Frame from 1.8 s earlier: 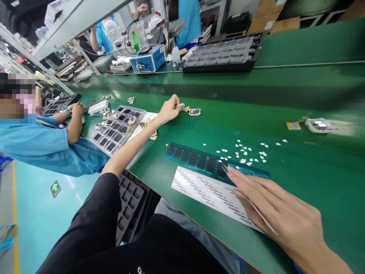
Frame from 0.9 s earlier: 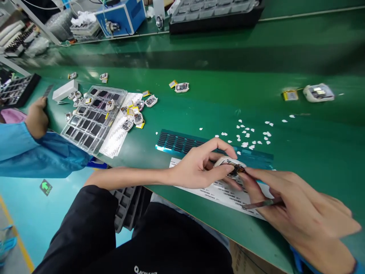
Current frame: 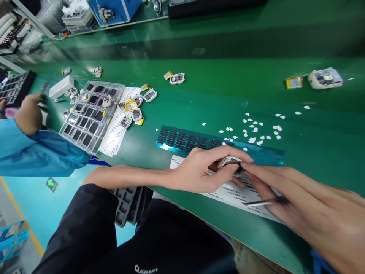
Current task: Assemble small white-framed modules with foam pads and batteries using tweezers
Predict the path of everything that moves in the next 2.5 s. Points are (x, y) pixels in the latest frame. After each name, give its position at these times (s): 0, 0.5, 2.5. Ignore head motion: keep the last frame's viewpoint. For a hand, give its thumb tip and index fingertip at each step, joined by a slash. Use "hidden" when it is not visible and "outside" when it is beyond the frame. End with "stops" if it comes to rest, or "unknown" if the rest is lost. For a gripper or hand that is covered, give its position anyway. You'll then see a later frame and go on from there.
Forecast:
metal tweezers: (265, 202) (282, 210) hidden
white-framed module with battery: (230, 165) (235, 172) (232, 169)
left hand: (238, 168)/(253, 165) (252, 174)/(252, 170) (239, 175)/(241, 166)
right hand: (255, 176)/(246, 161) (260, 172)/(259, 157) (243, 178)/(245, 160)

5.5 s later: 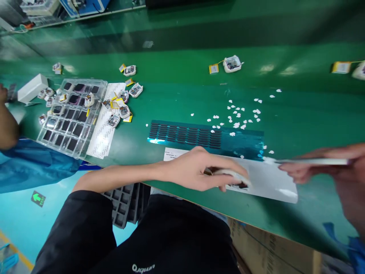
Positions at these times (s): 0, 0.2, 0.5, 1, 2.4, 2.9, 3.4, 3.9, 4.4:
metal tweezers: hidden hidden (265, 139) (261, 140) (280, 130) (273, 130) (273, 129) (292, 148) (297, 154)
white-framed module with battery: (231, 178) (225, 151) (225, 147) (225, 149) (221, 130) (221, 140) (223, 145) (231, 154) (208, 116)
left hand: (240, 182)/(247, 182) (231, 153)/(244, 146) (229, 158)/(240, 138) (229, 159)/(236, 137) (221, 131)/(228, 126) (208, 141)/(213, 139) (205, 143)/(218, 142) (213, 150)/(223, 151) (204, 114)/(204, 123)

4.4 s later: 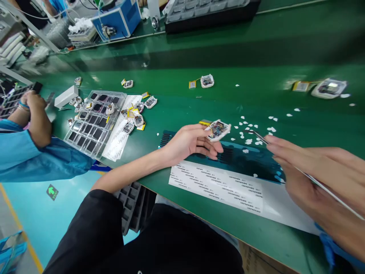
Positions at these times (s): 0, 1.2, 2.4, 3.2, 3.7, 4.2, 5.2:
metal tweezers: (308, 177) (260, 198) (275, 194) (281, 198) (286, 205) (282, 212) (283, 191)
white-framed module with battery: (217, 130) (214, 136) (216, 139) (192, 106) (194, 86) stops
white-framed module with battery: (207, 81) (207, 81) (207, 81) (207, 81) (207, 81) (178, 80) (244, 167)
left hand: (214, 128)/(213, 137) (237, 140)/(206, 141) (234, 144)/(220, 134) (190, 114)/(191, 104) (193, 117)/(197, 108) (180, 78)/(177, 73) (242, 165)/(255, 159)
right hand: (282, 172)/(274, 150) (263, 200)/(234, 168) (253, 186)/(237, 165) (254, 186)/(249, 169) (254, 174)/(264, 172) (256, 177)/(267, 185) (251, 166)/(254, 152)

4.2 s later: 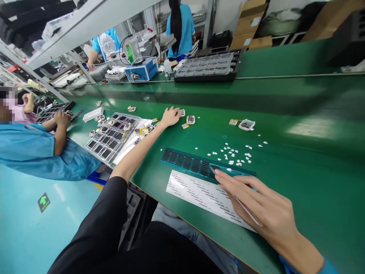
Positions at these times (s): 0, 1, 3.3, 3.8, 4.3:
metal tweezers: (238, 200) (245, 192) hidden hidden (258, 193)
white-framed module with battery: (181, 113) (204, 155) hidden (187, 153) (202, 162)
left hand: (183, 111)/(181, 108) (221, 174)/(230, 171) unknown
right hand: (230, 183)/(222, 175) (228, 177)/(226, 164) unknown

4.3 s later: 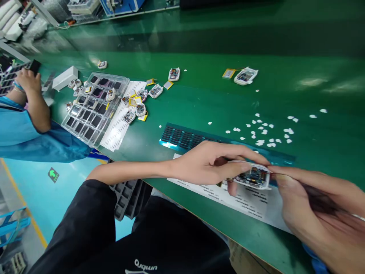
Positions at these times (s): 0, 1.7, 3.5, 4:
white-framed module with battery: (252, 176) (243, 180) (241, 172) (235, 171)
left hand: (256, 170)/(273, 166) (252, 172)/(263, 180) (245, 173)/(241, 166) (245, 173)/(239, 173)
right hand: (278, 179)/(267, 165) (270, 178)/(271, 162) unknown

